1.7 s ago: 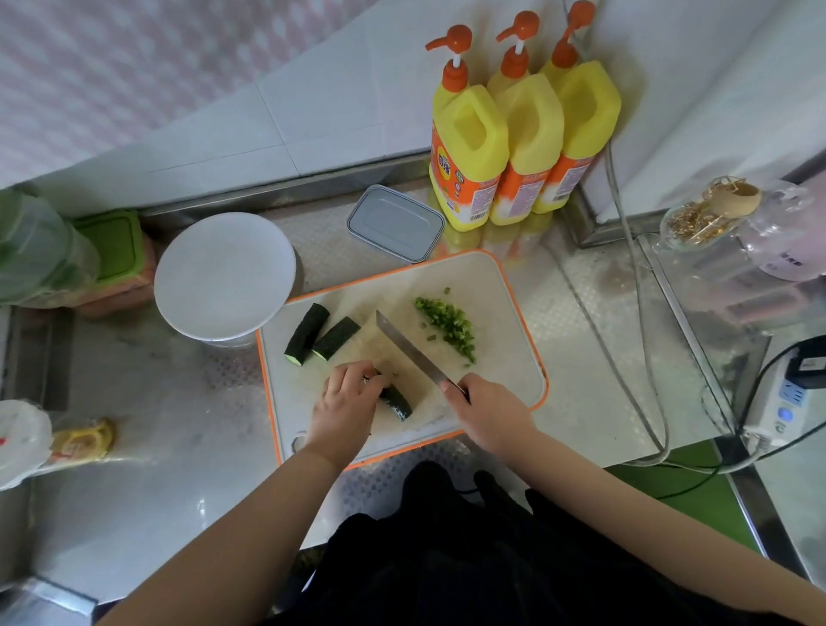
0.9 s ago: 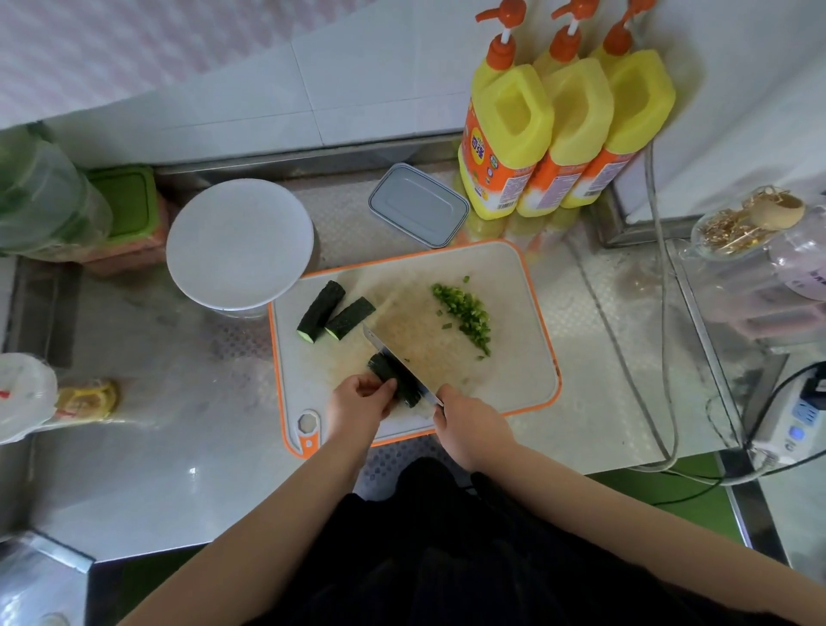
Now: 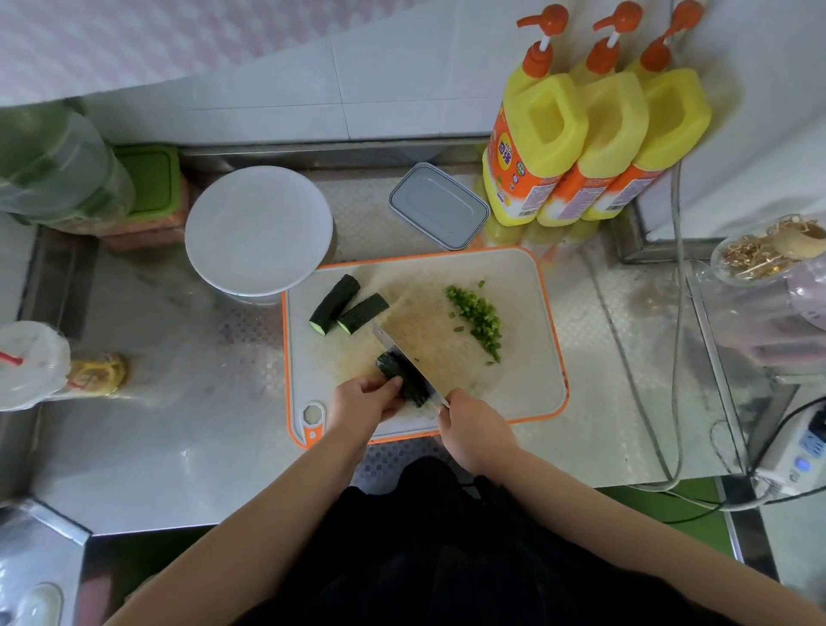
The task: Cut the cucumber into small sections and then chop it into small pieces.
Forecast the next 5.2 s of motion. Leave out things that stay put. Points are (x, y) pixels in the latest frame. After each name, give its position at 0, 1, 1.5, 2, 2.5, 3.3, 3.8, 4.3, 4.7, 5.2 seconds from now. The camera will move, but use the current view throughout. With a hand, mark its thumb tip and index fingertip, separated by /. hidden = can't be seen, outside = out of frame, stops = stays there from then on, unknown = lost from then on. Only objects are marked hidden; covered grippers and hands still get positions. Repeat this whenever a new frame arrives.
right hand: (443, 403)/(451, 410) (445, 402)/(455, 409) (433, 388)/(441, 396) (448, 411)/(453, 412) (452, 400)/(454, 397) (445, 413)/(452, 414) (441, 417)/(450, 416) (444, 422)/(442, 412) (440, 416)/(444, 402) (439, 407)/(443, 400)

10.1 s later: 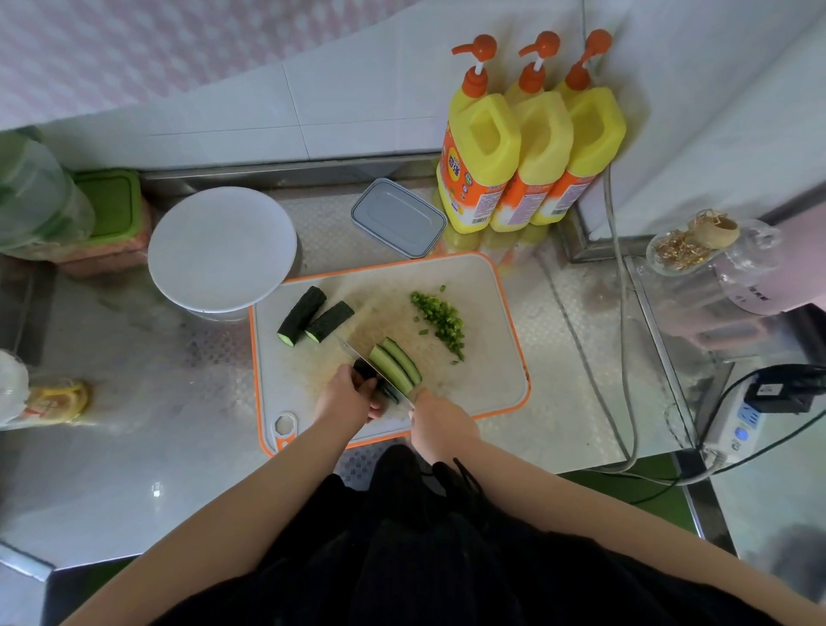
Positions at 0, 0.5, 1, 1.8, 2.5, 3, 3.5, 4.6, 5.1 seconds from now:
steel kitchen knife with black handle: (378, 374) (391, 388) (437, 341) (398, 377) (377, 392) (366, 388) (359, 385) stops
dark green cucumber section: (376, 382) (375, 380) (384, 379) (359, 401) stops
left hand: (366, 379)/(361, 385) (367, 380)/(361, 383) (379, 386)/(364, 353) (348, 403)/(348, 378) (341, 420)/(350, 404) (342, 426)/(358, 405) (341, 421)/(356, 405) (346, 416)/(354, 407) (346, 408)/(353, 406)
right hand: (420, 412)/(422, 399) (425, 417)/(414, 391) (459, 392)/(453, 387) (433, 409)/(441, 414) (419, 412)/(424, 417) (404, 406)/(411, 411) (408, 405)/(407, 407) (406, 408)/(409, 411) (392, 409)/(410, 413)

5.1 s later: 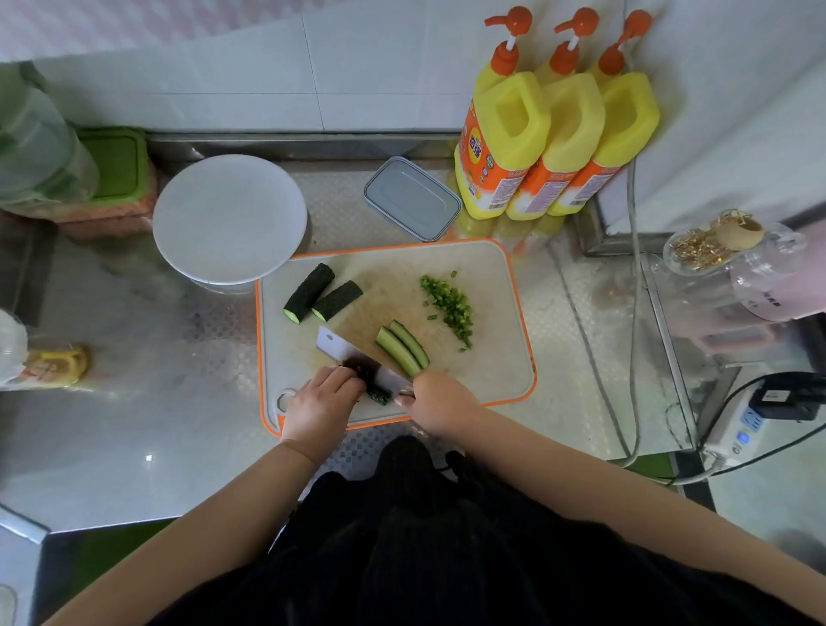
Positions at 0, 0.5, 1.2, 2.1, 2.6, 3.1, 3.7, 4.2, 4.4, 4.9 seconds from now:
steel kitchen knife with black handle: (364, 364) (358, 369) (354, 375) (359, 365) (367, 400) (373, 401) (398, 345) (394, 339) (384, 349) (387, 355)
left hand: (351, 389)/(358, 388) (348, 402)/(358, 391) (351, 389)/(358, 388) (357, 382)/(350, 379) (370, 365)/(344, 380) (384, 358)/(361, 383) (346, 406)/(361, 371) (363, 378)/(349, 360) (365, 378)/(343, 368) (330, 415)/(328, 388)
right hand: (398, 393)/(415, 398) (397, 393)/(410, 398) (396, 401)/(406, 409) (400, 392)/(416, 397) (395, 409)/(408, 394) (397, 409)/(406, 389) (433, 385)/(446, 384) (427, 377)/(440, 376) (418, 381)/(429, 377) (419, 386)/(429, 382)

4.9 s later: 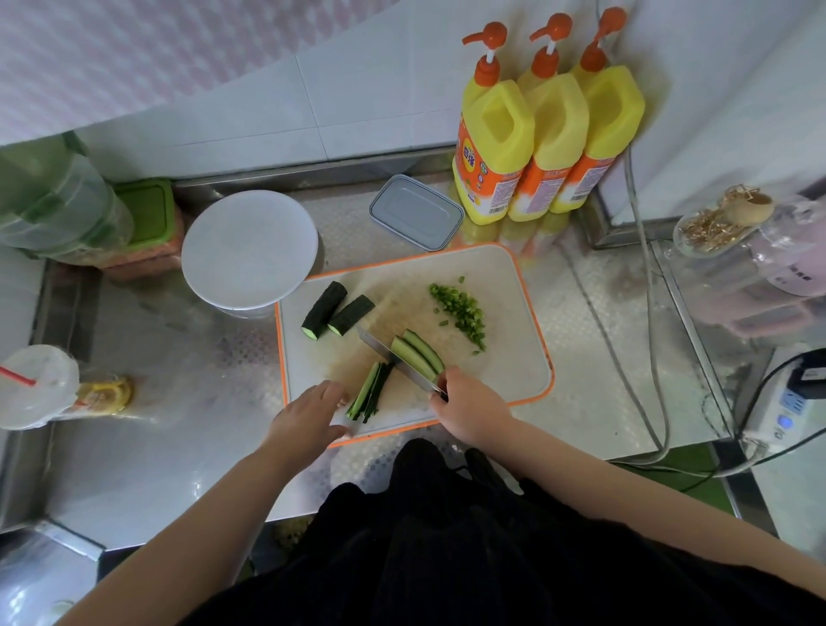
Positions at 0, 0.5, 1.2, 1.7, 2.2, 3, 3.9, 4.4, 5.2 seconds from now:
steel kitchen knife with black handle: (400, 363) (397, 367) (406, 358) (399, 355) (395, 360) (400, 362) (392, 363) (388, 374) (377, 381)
left hand: (351, 425)/(347, 399) (371, 435)/(354, 378) (375, 389)/(364, 366) (379, 389)/(366, 371) (382, 372)/(376, 371) (381, 380)/(379, 379) (381, 387)/(378, 392) (380, 391)/(379, 394) (376, 395)/(374, 405)
right hand: (434, 390)/(444, 386) (430, 392)/(442, 390) (435, 386)/(445, 385) (429, 382)/(442, 390) (427, 383)/(442, 385) (430, 384)/(446, 392) (428, 386)/(442, 391) (422, 394)/(437, 398) (412, 397)/(426, 401)

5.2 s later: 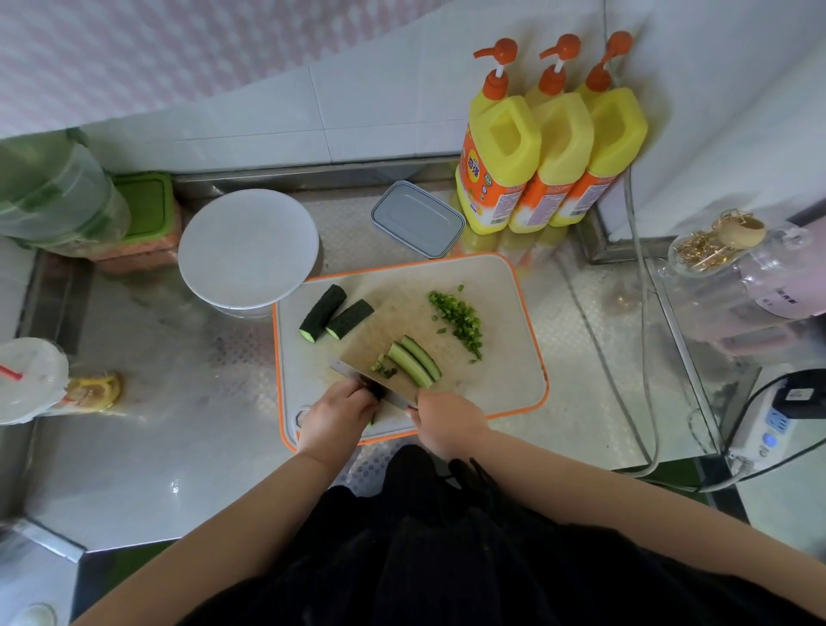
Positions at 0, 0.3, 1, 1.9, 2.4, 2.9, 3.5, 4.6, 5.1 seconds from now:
steel kitchen knife with black handle: (374, 386) (376, 374) (379, 375) (367, 384) (356, 394) (362, 377) (347, 397) (339, 389) (338, 392)
dark green cucumber section: (369, 401) (368, 402) (367, 409) (367, 410) (365, 413) (364, 416) (363, 414) (356, 417) (346, 421)
left hand: (372, 400)/(370, 410) (370, 402)/(366, 408) (368, 408)/(367, 411) (365, 407)/(363, 408) (362, 415)/(360, 418) (362, 418)/(361, 422) (356, 432)/(365, 423) (348, 435)/(356, 424) (344, 426)/(345, 428)
right hand: (409, 404)/(422, 408) (412, 397)/(429, 407) (412, 395)/(434, 404) (401, 405)/(420, 408) (396, 409)/(408, 410) (396, 401)/(417, 408) (384, 410)/(400, 414) (376, 412)/(394, 415) (373, 413)/(393, 417)

